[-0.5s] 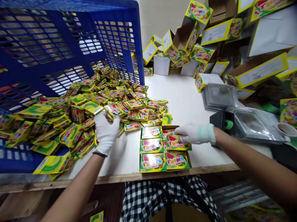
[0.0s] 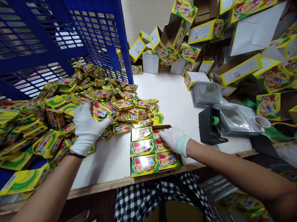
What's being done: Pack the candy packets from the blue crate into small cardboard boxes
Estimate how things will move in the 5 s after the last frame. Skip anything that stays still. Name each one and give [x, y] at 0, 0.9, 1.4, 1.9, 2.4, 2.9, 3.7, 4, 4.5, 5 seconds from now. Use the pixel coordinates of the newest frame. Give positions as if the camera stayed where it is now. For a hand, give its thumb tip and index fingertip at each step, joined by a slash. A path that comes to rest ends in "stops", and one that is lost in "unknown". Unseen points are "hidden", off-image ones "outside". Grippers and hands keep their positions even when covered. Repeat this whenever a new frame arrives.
yellow-green candy packet: [100, 111] [165, 129] [160, 131] stops
yellow-green candy packet: hidden hidden hidden [138, 115] [143, 117] [143, 124] [145, 123] [159, 135] [168, 160] [166, 160]
yellow-green candy packet: hidden [88, 143] [88, 143] [88, 143] [88, 143] [88, 143] [88, 143] [88, 143] [88, 143] [114, 140]
left hand: [115, 117]/[94, 102] [152, 144]/[143, 128] [146, 144]/[142, 135] [139, 117]/[136, 112] [138, 122]/[131, 113] [138, 128]/[132, 122] [140, 128]/[136, 122] [153, 139]/[151, 129] [98, 145]/[77, 139] [119, 145]/[106, 133]
right hand: [164, 142]/[163, 138] [167, 126]/[161, 124] [163, 126]/[161, 127] [157, 146]/[157, 135] [167, 135]/[163, 127] [168, 132]/[165, 131] [167, 142]/[166, 136] [169, 135]/[165, 118] [168, 154]/[166, 154] [169, 153]/[165, 150]

